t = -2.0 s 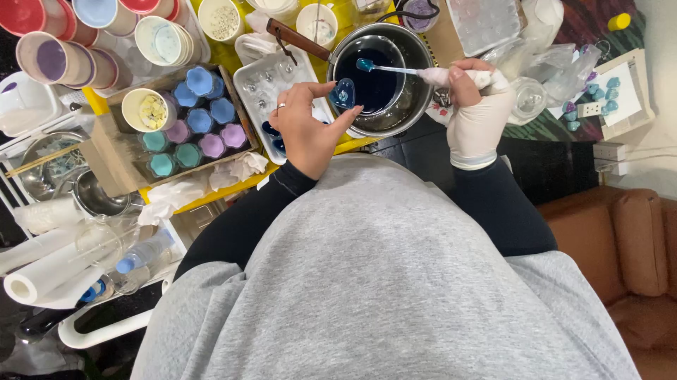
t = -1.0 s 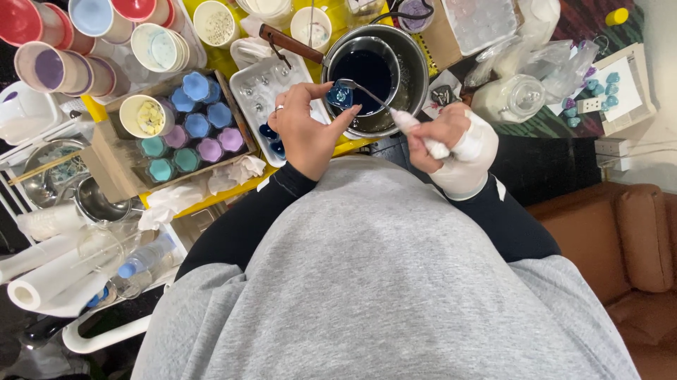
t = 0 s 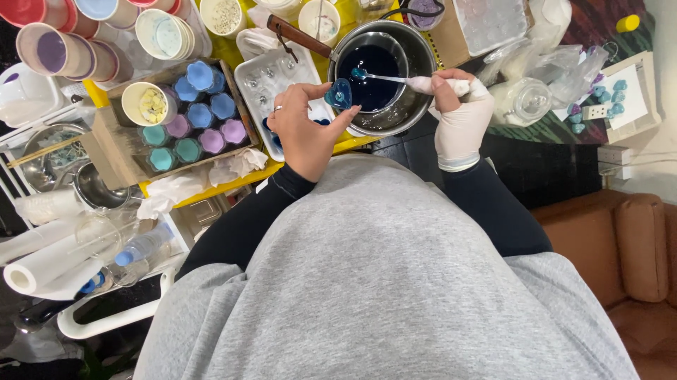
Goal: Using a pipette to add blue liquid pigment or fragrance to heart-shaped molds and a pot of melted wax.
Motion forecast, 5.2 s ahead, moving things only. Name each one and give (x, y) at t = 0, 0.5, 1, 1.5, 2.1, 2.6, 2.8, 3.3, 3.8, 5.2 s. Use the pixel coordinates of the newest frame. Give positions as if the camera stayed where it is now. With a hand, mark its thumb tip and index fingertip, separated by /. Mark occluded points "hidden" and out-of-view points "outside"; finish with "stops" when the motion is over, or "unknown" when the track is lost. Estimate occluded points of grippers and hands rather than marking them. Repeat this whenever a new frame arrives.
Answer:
long metal spoon with wrapped handle: (410, 81) (423, 81) (410, 103) (408, 106) (418, 75) (419, 75) (419, 80) (397, 108) (416, 93) (413, 96)
right hand: (439, 79)/(437, 74) (460, 81)/(458, 75) (435, 114)/(437, 107) (431, 126)/(433, 124) (440, 75)/(441, 71) (452, 73)/(453, 67) (456, 79)/(456, 73) (419, 122)/(425, 124) (443, 110)/(445, 106) (445, 97)/(445, 92)

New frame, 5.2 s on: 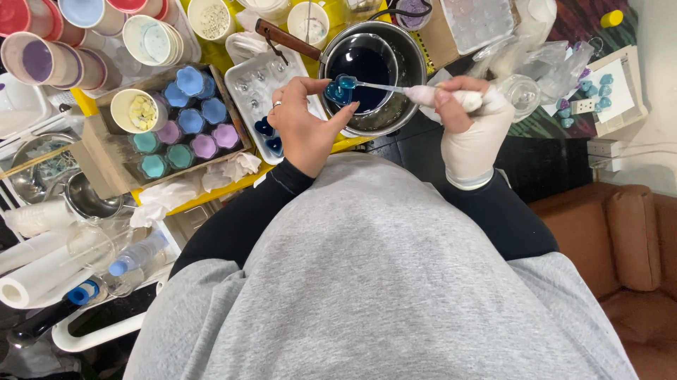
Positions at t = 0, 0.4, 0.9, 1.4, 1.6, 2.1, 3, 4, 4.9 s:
long metal spoon with wrapped handle: (410, 92) (392, 108) (413, 80) (408, 78) (414, 75) (409, 91) (412, 79) (417, 80) (410, 92)
right hand: (443, 92)/(442, 87) (411, 128)/(414, 125) (432, 90)/(434, 84) (438, 76)/(437, 71) (446, 74)/(445, 68) (440, 92)/(438, 88) (430, 88)/(432, 85) (451, 80)/(451, 73) (435, 110)/(440, 107)

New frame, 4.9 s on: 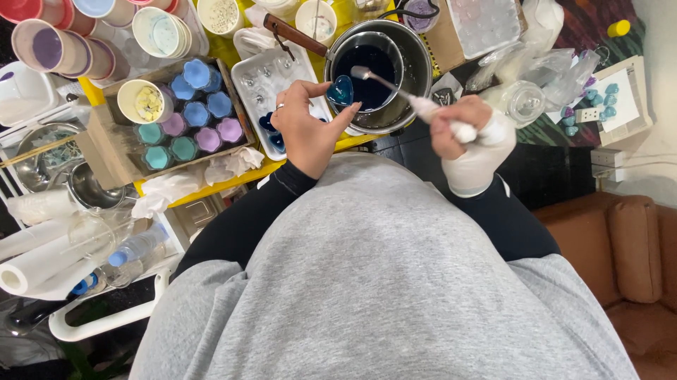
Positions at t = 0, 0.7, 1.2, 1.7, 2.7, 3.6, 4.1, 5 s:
long metal spoon with wrapped handle: (413, 100) (412, 79) (412, 79) (420, 78) (405, 111) (409, 89) (425, 84) (402, 120)
right hand: (437, 119)/(442, 117) (434, 84)/(434, 80) (430, 80)/(431, 76) (452, 78)/(453, 72) (427, 129)/(433, 129) (429, 90)/(429, 86) (460, 86)/(458, 78) (422, 139)/(424, 141)

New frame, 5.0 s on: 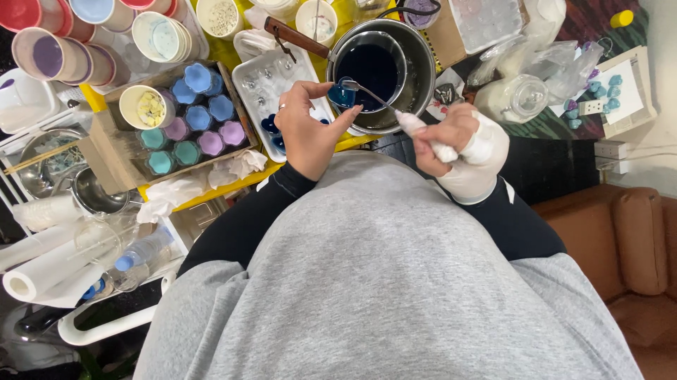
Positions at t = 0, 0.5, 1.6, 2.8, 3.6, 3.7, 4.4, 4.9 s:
long metal spoon with wrapped handle: (400, 115) (414, 79) (415, 92) (404, 81) (411, 92) (406, 96) (416, 90) (407, 74)
right hand: (420, 134)/(423, 136) (431, 91)/(434, 87) (447, 93)/(449, 85) (421, 83)/(420, 79) (444, 93)/(444, 85) (437, 101)/(436, 96) (441, 107)/(445, 104) (429, 76)/(431, 71)

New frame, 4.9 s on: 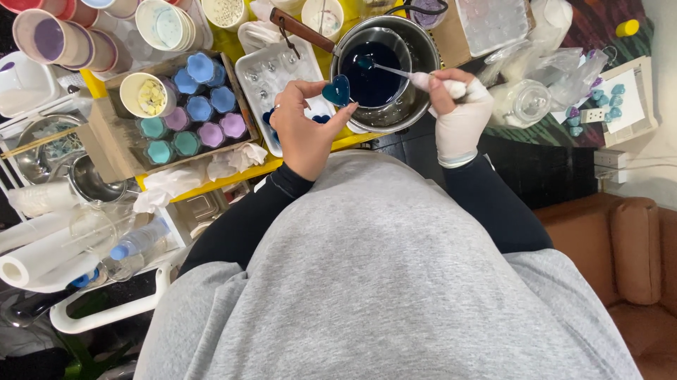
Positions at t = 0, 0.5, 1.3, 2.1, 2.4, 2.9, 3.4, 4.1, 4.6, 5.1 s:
long metal spoon with wrapped handle: (413, 77) (421, 77) (395, 121) (418, 82) (425, 82) (410, 106) (393, 121) (412, 78) (420, 84) (398, 113)
right hand: (434, 79)/(436, 75) (455, 77)/(455, 71) (412, 144)/(412, 146) (446, 83)/(445, 76) (457, 85)/(458, 79) (438, 116)/(439, 112) (408, 143)/(410, 145) (438, 77)/(437, 70) (455, 86)/(456, 79) (416, 136)/(420, 134)

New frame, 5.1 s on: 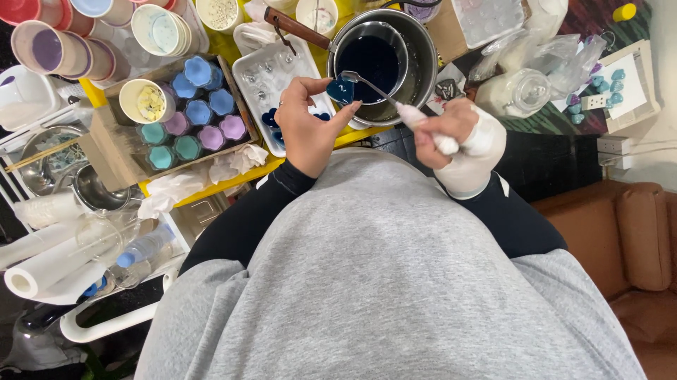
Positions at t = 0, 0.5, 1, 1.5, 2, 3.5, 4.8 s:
long metal spoon with wrapped handle: (400, 107) (414, 77) (406, 72) (415, 78) (391, 108) (413, 79) (400, 73)
right hand: (419, 129)/(423, 127) (435, 94)/(437, 92) (432, 70)/(431, 62) (450, 78)/(450, 71) (413, 131)/(412, 125) (450, 81)/(451, 74) (414, 81)/(417, 75)

